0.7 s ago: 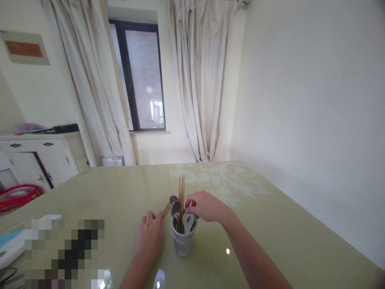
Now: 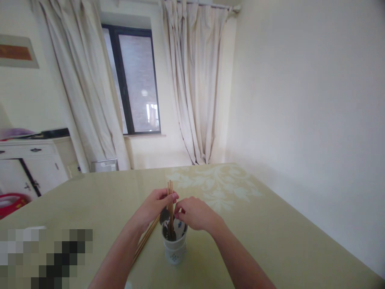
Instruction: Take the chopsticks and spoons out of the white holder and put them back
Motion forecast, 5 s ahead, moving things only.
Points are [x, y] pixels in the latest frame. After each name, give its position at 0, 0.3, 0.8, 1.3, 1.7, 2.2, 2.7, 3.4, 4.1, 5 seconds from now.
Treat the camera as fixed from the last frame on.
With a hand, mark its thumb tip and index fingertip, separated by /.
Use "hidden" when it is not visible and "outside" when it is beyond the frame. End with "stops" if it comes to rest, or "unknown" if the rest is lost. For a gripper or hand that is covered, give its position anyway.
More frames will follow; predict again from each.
white utensil holder: [175, 246] [175, 246] [175, 246] [175, 246] [175, 246] [175, 246] [175, 246] [175, 246] [175, 246] [169, 231]
white ceramic spoon: [179, 229] [179, 229] [179, 229] [179, 229] [179, 229] [179, 229] [179, 229] [176, 229] [171, 197] [147, 213]
large metal spoon: [165, 218] [165, 218] [165, 218] [171, 211] [168, 189] [147, 207] [142, 226] stops
slim metal spoon: [165, 209] [165, 209] [165, 209] [165, 209] [165, 209] [171, 207] [173, 198] [138, 208] hidden hidden
bunch of wooden chopsticks: [171, 206] [167, 193] [122, 222] [155, 214] [141, 239] stops
left hand: [180, 193]/[178, 203] [168, 173]/[170, 178] [130, 180]/[133, 184] [164, 210]/[162, 213] [155, 184]/[159, 177] [149, 206]/[147, 209] [157, 191]/[160, 192] [136, 208]/[137, 214] [154, 193]/[158, 197] [143, 213]/[144, 214]
right hand: [177, 215]/[175, 217] [180, 216]/[176, 217] [176, 216]/[176, 219] [175, 202]/[177, 206] [181, 181]/[179, 185] [167, 208]/[169, 203] [185, 176]/[183, 179] [178, 218]/[178, 219] [181, 192]/[182, 192] [161, 238]/[165, 211]

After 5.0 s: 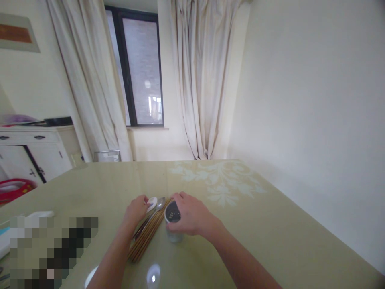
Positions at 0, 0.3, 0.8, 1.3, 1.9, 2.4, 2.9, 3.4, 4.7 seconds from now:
white utensil holder: [174, 222] [169, 218] [171, 217] [178, 218] [199, 229] [199, 227] [199, 223] [197, 217] [197, 224]
white ceramic spoon: [151, 204] [152, 204] [147, 208] [147, 208] [150, 205] [152, 202] [167, 208] [174, 201] [171, 202]
bunch of wooden chopsticks: [150, 231] [150, 231] [150, 231] [150, 231] [167, 208] [165, 208] [178, 217] [180, 215] hidden
left hand: [147, 204]/[147, 204] [148, 202]/[146, 203] [161, 215]/[160, 204] [182, 227]/[173, 208] [163, 212]/[162, 197] [160, 213]/[155, 199] [175, 220]/[168, 203] [181, 215]/[175, 198] [182, 211]/[182, 214]
right hand: [166, 229]/[170, 203] [160, 235]/[169, 188] [203, 229]/[210, 238] [191, 240]/[200, 215] [193, 238]/[199, 218] [193, 238]/[198, 219] [192, 232]/[199, 216] [191, 228]/[198, 213] [191, 242]/[205, 201]

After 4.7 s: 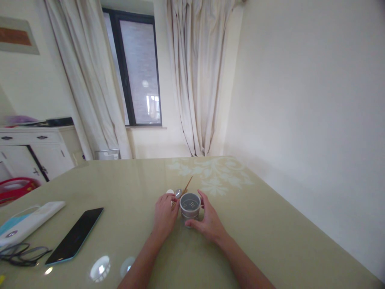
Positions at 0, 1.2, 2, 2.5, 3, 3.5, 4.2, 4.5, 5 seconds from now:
wooden chopstick: [182, 193] [198, 182] [191, 189] [193, 189] [191, 186] stops
wooden chopstick: hidden hidden hidden [182, 178] [202, 174] [194, 186] stops
wooden chopstick: hidden hidden hidden hidden hidden hidden [173, 197] [188, 185] [198, 185]
left hand: [178, 200]/[178, 202] [173, 206]/[174, 207] [176, 207]/[177, 205] [178, 182]/[177, 186] [178, 190]/[179, 194] [176, 202]/[177, 204] [176, 190]/[173, 195] [192, 181]/[191, 185] [177, 200]/[176, 203]
right hand: [185, 223]/[198, 191] [200, 167]/[200, 170] [192, 179]/[192, 186] [191, 167]/[190, 173] [202, 164]/[201, 171] [194, 179]/[195, 186] [195, 169]/[199, 177] [193, 166]/[191, 170] [197, 174]/[198, 181]

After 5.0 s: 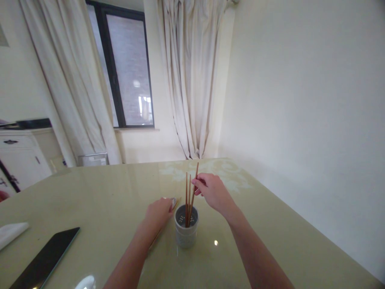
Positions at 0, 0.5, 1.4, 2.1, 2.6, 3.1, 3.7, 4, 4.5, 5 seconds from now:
wooden chopstick: hidden hidden [184, 191] [192, 195] [192, 199] hidden hidden hidden hidden hidden
wooden chopstick: hidden hidden hidden hidden [164, 225] [184, 193] [194, 196] [193, 199] hidden hidden
wooden chopstick: hidden hidden hidden hidden hidden [155, 234] [160, 214] [163, 206] [165, 196] [202, 178]
left hand: [170, 211]/[170, 214] [171, 215]/[168, 213] [187, 188]/[186, 190] [164, 214]/[167, 214] [168, 214]/[166, 215] [185, 187]/[184, 192] [161, 216]/[164, 215] [162, 215]/[163, 213] [170, 186]/[169, 191] [172, 192]/[170, 197]
right hand: [193, 181]/[194, 189] [187, 189]/[190, 199] [189, 173]/[186, 180] [191, 186]/[192, 192] [190, 190]/[195, 198] [190, 172]/[190, 181] [192, 187]/[194, 190] [190, 190]/[193, 195] [191, 175]/[194, 181] [204, 165]/[201, 169]

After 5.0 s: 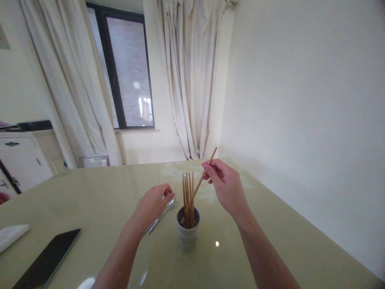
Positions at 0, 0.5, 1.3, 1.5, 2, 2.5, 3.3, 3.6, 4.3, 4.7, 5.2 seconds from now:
white ceramic spoon: [162, 204] [162, 204] [172, 175] [189, 178] [189, 209] [186, 218] stops
large metal spoon: [164, 211] [164, 211] [164, 211] [166, 207] [169, 202] [169, 196] [186, 188] [183, 200] stops
slim metal spoon: hidden hidden [167, 209] [167, 209] [167, 209] [167, 209] [167, 209] [165, 208] [193, 187] [196, 190] [196, 198]
wooden chopstick: [202, 178] [194, 200] [194, 201] hidden hidden hidden hidden hidden hidden hidden hidden
left hand: [173, 193]/[171, 198] [161, 211]/[159, 207] [164, 177]/[164, 179] [182, 180]/[181, 180] [167, 203]/[166, 203] [163, 202]/[164, 204] [161, 206]/[162, 205] [157, 214]/[158, 216] [186, 184]/[185, 188] [181, 193]/[180, 186] [171, 185]/[174, 183]
right hand: [204, 165]/[202, 169] [192, 189]/[197, 199] [189, 174]/[191, 180] [194, 171]/[192, 176] [186, 199]/[188, 201] [186, 194]/[189, 198] [190, 176]/[187, 179] [182, 194]/[182, 194] [202, 168]/[197, 173] [192, 182]/[192, 189] [201, 184]/[205, 184]

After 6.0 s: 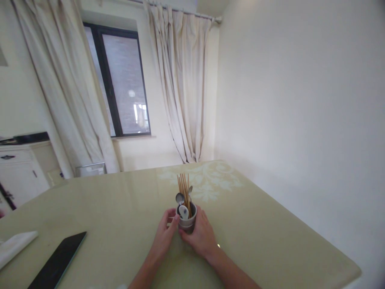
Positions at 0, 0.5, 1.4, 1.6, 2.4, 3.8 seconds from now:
white utensil holder: [188, 220] [212, 203] [217, 202] stops
white ceramic spoon: [183, 213] [209, 195] [215, 193] stops
large metal spoon: [180, 200] [207, 185] [211, 183] stops
slim metal spoon: [190, 193] [216, 181] [220, 178] stops
left hand: [178, 213]/[178, 212] [180, 216]/[168, 229] unknown
right hand: [183, 230]/[188, 207] [208, 207]/[216, 195] [160, 253]/[163, 237] [165, 247]/[166, 233] [173, 240]/[170, 230] [225, 185]/[218, 186]

